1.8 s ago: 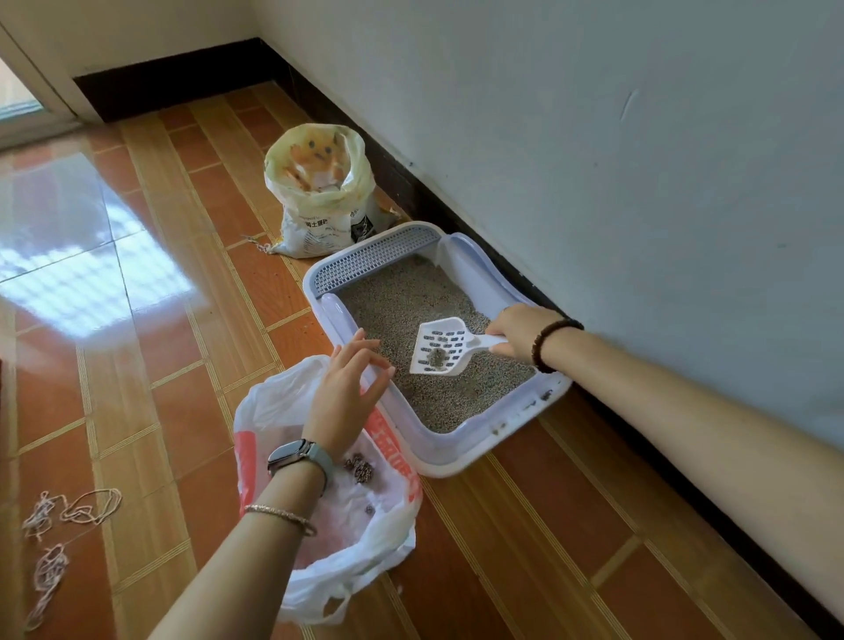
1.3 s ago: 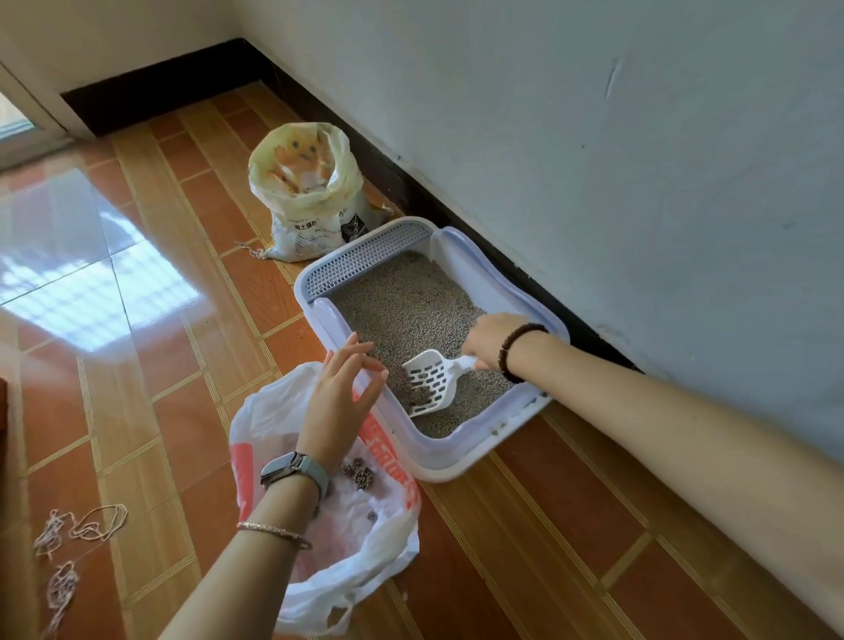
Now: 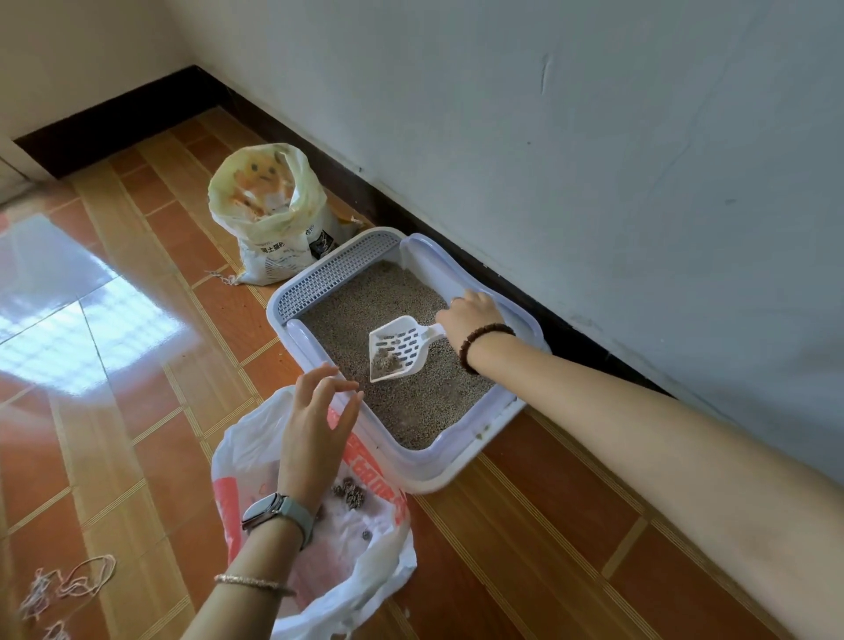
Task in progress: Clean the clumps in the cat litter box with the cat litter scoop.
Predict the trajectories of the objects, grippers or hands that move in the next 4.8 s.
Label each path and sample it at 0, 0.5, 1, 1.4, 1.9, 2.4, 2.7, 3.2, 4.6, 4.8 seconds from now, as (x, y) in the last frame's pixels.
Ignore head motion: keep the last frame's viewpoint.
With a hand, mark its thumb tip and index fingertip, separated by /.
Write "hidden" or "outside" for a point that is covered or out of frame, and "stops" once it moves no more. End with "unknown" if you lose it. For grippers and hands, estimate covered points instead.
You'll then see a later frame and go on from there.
white slotted litter scoop: (409, 344) (370, 350) (366, 340) (378, 325) (406, 320) (415, 326) (422, 322) (405, 305) (388, 283) (395, 297)
left hand: (357, 398)/(355, 391) (361, 398)/(358, 396) (363, 394)/(362, 394) (363, 394)/(360, 394) (370, 409)/(368, 400) (379, 417)/(372, 398) (379, 416)/(371, 400) (348, 369)/(341, 363) (345, 353)/(336, 352) (343, 356)/(335, 350)
right hand: (446, 323)/(446, 321) (395, 330)/(398, 327) (397, 336)/(396, 332) (419, 326)/(421, 320) (450, 328)/(453, 320) (460, 336)/(466, 327) (464, 333)/(471, 330) (441, 309)/(446, 311) (410, 305)/(421, 301) (423, 314)/(432, 315)

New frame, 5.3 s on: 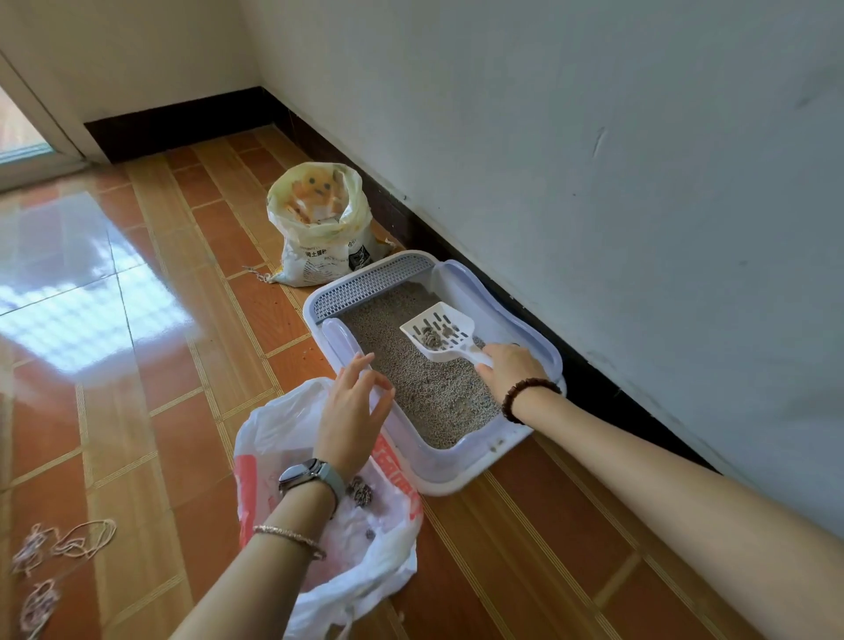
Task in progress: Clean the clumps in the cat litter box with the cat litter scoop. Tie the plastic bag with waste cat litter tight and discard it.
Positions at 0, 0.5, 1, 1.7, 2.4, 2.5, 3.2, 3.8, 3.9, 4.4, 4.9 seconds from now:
white slotted litter scoop: (447, 337) (452, 334) (452, 335) (364, 366) (339, 428) (338, 433) (343, 413) (472, 361) (484, 375) (479, 379) (485, 392)
white plastic bag with red print: (340, 509) (340, 509) (340, 509) (341, 495) (340, 496) (340, 497) (330, 503) (315, 513) stops
left hand: (390, 392)/(387, 392) (396, 402)/(393, 398) (394, 402)/(393, 396) (289, 490)/(292, 469) (263, 549)/(251, 507) (261, 550)/(252, 507) (226, 549)/(231, 498) (406, 451)/(408, 422) (419, 449)/(421, 425) stops
right hand: (478, 358)/(482, 358) (489, 361)/(492, 361) (490, 363)/(494, 363) (405, 399)/(407, 397) (417, 462)/(403, 464) (405, 454)/(392, 458) (371, 453)/(383, 456) (511, 382)/(513, 375) (522, 386)/(519, 366) (524, 373)/(504, 364) (531, 389)/(527, 377)

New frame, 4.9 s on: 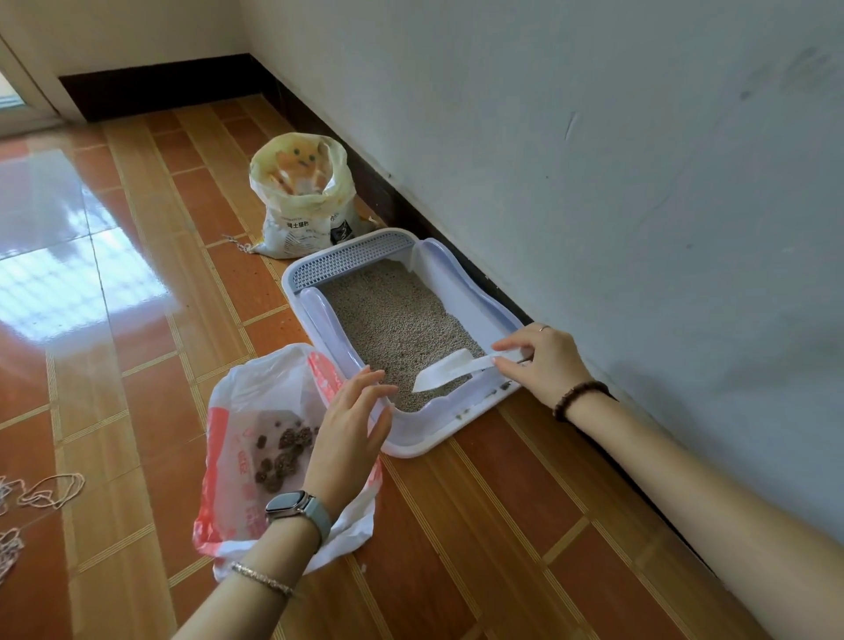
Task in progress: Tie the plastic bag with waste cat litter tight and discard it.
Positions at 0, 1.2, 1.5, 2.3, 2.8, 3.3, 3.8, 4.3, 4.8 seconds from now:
white slotted litter scoop: (456, 367) (429, 374) stops
white plastic bag with red print: (283, 459) (283, 459) (283, 459) (221, 502) (213, 517) (232, 517) (200, 534) (204, 515) (186, 526)
left hand: (385, 408)/(394, 394) (321, 442)/(318, 421) (237, 500)/(215, 469) (132, 464)/(120, 449) (139, 473)/(128, 459) (145, 558)/(136, 585) (127, 486)/(100, 482) (158, 493)/(128, 447) (40, 464)/(48, 437)
right hand: (496, 360)/(493, 348) (354, 382)/(352, 348) (301, 439)/(294, 393) (292, 464)/(289, 430) (271, 465)/(281, 435) (293, 400)/(305, 386) (242, 421)/(255, 433) (254, 463)/(300, 410) (275, 381)/(266, 376)

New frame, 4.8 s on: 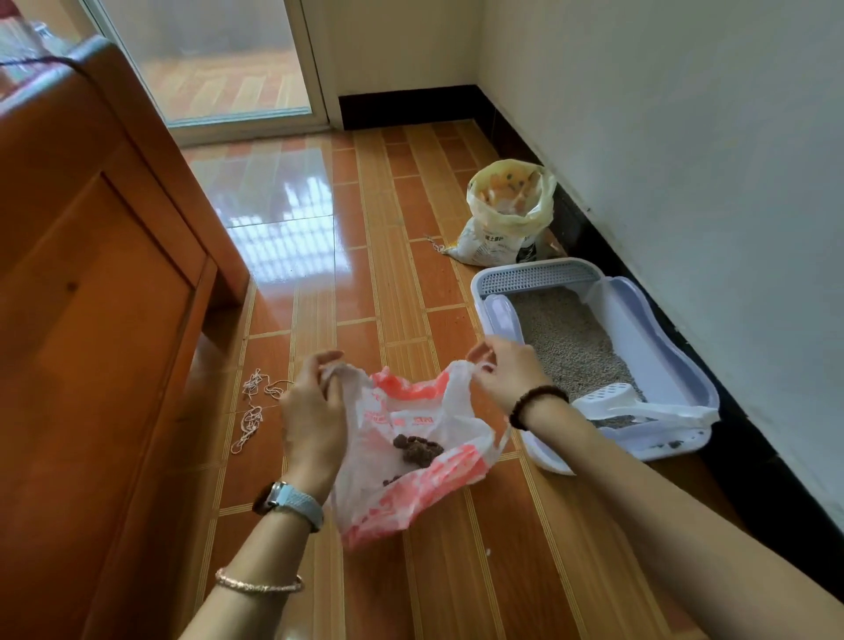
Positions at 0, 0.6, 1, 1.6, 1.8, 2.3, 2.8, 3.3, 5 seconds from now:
white plastic bag with red print: (411, 449) (400, 346) (408, 349) (413, 376) (416, 363) (434, 372) (430, 391) (416, 384) (430, 401)
left hand: (334, 370)/(340, 354) (256, 253)/(254, 264) (283, 234)/(281, 235) (408, 237)/(410, 189) (378, 254)/(366, 202) (463, 341)/(441, 314) (415, 329)/(426, 336) (361, 334)/(387, 344) (415, 366)/(413, 360)
right hand: (477, 367)/(470, 360) (528, 245)/(513, 246) (533, 221)/(515, 217) (394, 262)/(402, 250) (397, 234)/(402, 239) (371, 223)/(360, 206) (426, 363)/(433, 329) (452, 345)/(436, 353) (439, 310)/(452, 291)

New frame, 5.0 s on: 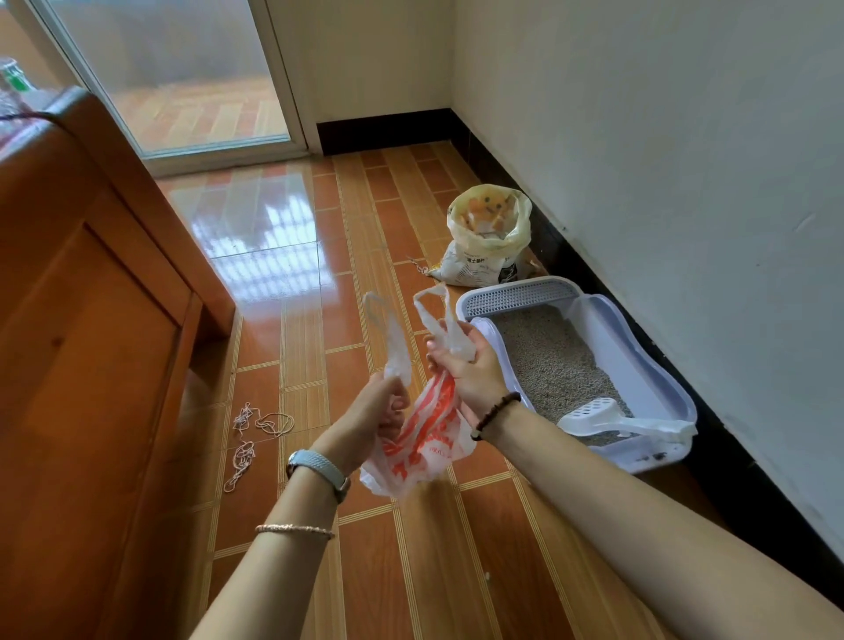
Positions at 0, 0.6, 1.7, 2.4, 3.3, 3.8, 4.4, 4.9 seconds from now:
white plastic bag with red print: (422, 429) (420, 450) (406, 446) (429, 431) (427, 433) (427, 429) (423, 448) (425, 438)
left hand: (405, 398)/(403, 393) (422, 403)/(424, 391) (422, 408)/(417, 413) (425, 407)/(413, 394) (415, 401)/(418, 365) (421, 389)/(436, 357) (412, 415)/(429, 404) (404, 414)/(421, 401)
right hand: (426, 343)/(437, 324) (371, 384)/(374, 341) (413, 425)/(409, 423) (419, 387)/(407, 381) (435, 348)/(436, 351) (434, 343)/(424, 336) (417, 367)/(427, 376) (461, 321)/(433, 348)

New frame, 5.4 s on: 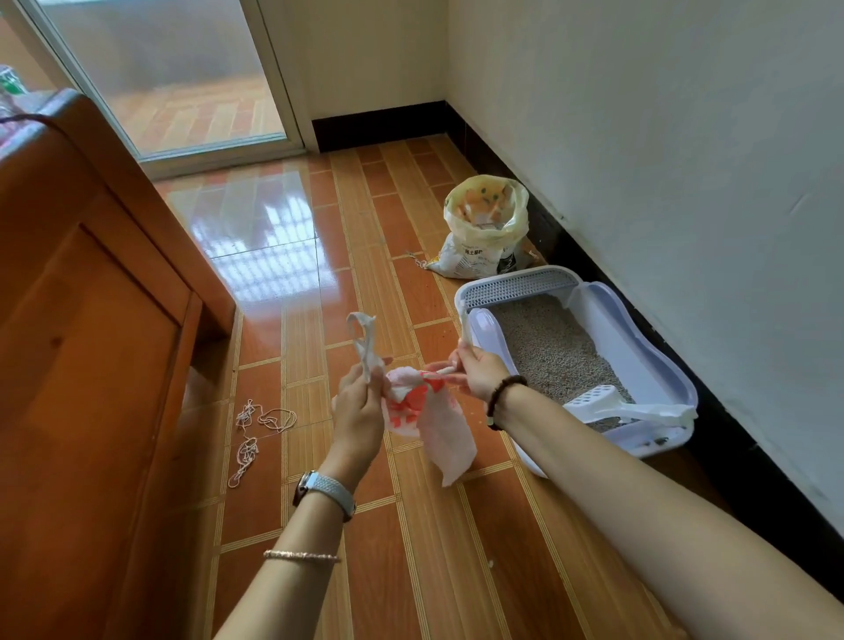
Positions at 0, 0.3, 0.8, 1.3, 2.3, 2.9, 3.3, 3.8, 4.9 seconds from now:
white plastic bag with red print: (427, 410) (428, 413) (427, 404) (425, 391) (427, 400) (423, 382) (406, 331) outside hidden
left hand: (375, 359)/(402, 365) (348, 385)/(375, 393) (347, 365)/(366, 399) (392, 317)/(416, 327) (406, 318)/(415, 332) (411, 305)/(425, 325) (391, 282)/(386, 270) outside unknown
right hand: (460, 338)/(454, 365) (487, 361)/(479, 382) (485, 325)/(478, 353) (418, 299)/(405, 323) (403, 360)/(411, 319) (410, 353)/(406, 330) (383, 295)/(392, 288) outside unknown

